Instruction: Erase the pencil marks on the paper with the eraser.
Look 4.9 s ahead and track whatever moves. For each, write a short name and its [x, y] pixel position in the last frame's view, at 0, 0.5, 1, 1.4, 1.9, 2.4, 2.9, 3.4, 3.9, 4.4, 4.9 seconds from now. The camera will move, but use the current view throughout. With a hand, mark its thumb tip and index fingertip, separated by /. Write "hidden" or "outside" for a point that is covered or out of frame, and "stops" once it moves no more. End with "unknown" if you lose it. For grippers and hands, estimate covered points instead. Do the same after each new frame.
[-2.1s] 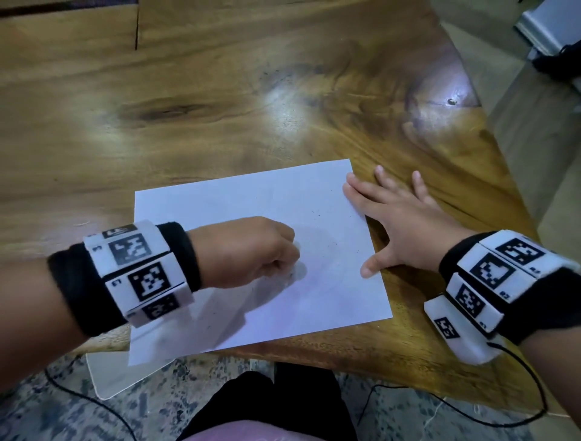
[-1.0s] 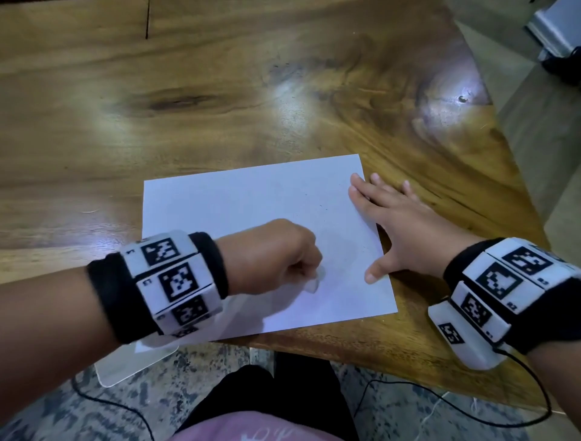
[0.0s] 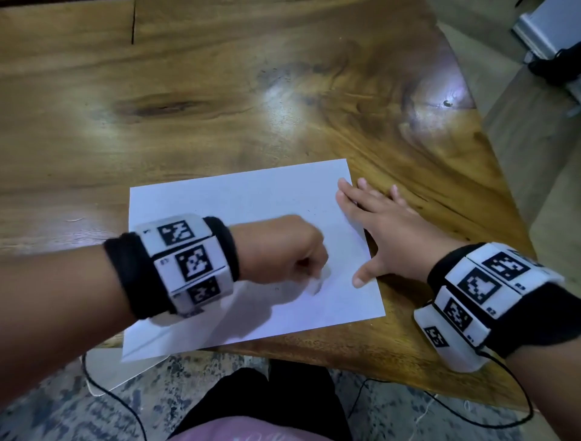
small white eraser: [315, 285] [343, 259] [345, 271] [318, 257] [318, 272] [302, 252] [286, 253] [286, 257] [310, 252] [317, 255] [303, 271]
left hand: [309, 273]/[315, 277] [344, 255]/[341, 253] [350, 270]/[344, 266] [318, 255]/[320, 249] [320, 268]/[321, 264] [307, 255]/[304, 247] [290, 250]/[289, 246] [286, 255]/[287, 252] [318, 255]/[312, 246] [322, 250]/[313, 245] [305, 268]/[297, 265]

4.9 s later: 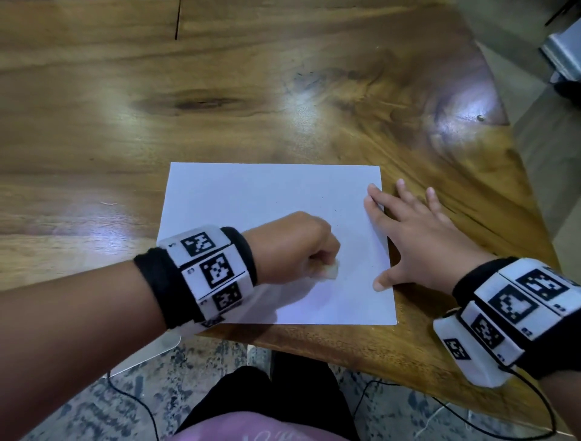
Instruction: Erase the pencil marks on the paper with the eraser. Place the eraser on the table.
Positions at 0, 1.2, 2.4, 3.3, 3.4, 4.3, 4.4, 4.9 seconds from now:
small white eraser: [330, 271] [359, 245] [303, 267] [329, 267] [308, 291] [280, 288] [264, 292] [278, 132]
left hand: [333, 268]/[324, 265] [359, 241]/[355, 239] [307, 265]/[297, 265] [333, 264]/[325, 260] [307, 282]/[305, 284] [280, 282]/[281, 286] [259, 281]/[267, 286] [277, 130]/[281, 124]
right hand: [365, 285]/[364, 193] [361, 288]/[362, 192] [339, 290]/[339, 196] [348, 304]/[340, 198] [348, 304]/[340, 198] [348, 304]/[340, 198] [349, 304]/[339, 198] [335, 260]/[335, 191]

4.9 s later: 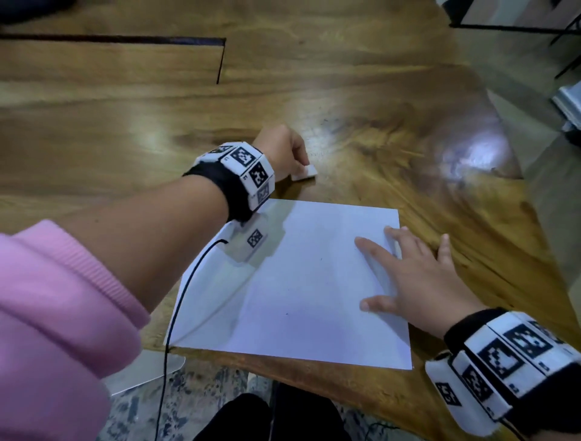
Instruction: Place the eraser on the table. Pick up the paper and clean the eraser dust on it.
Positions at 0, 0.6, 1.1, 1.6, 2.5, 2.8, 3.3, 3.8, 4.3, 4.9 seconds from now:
white sheet of paper: [298, 279] [294, 278] [294, 295] [278, 305] [103, 412] outside outside [102, 439] [103, 429] [101, 423]
left hand: [304, 170]/[308, 165] [243, 234]/[253, 208] [209, 321]/[224, 268] [156, 333]/[154, 300] outside outside outside outside outside outside/[101, 434]
right hand: [354, 299]/[356, 232] [365, 245]/[380, 204] [379, 251]/[388, 239] [365, 248]/[360, 242] [178, 305]/[153, 266] [94, 357]/[31, 353] [125, 370]/[98, 386] [148, 349]/[136, 360] [154, 345]/[144, 344] [135, 392]/[138, 373]

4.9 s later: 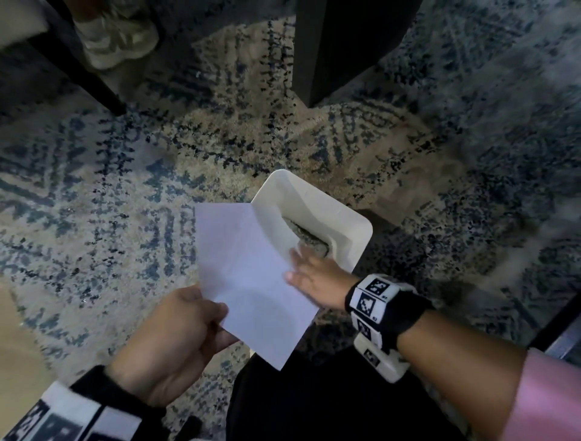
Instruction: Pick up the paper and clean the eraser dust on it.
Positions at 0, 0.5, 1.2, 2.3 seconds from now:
white sheet of paper: [255, 277] [247, 277] [241, 276] [242, 259]
left hand: [234, 307]/[249, 293] [225, 314]/[243, 287] [210, 314]/[234, 287] [213, 299]/[236, 278]
right hand: [284, 270]/[289, 245] [263, 242]/[269, 214] [294, 244]/[305, 224] [307, 264]/[308, 243]

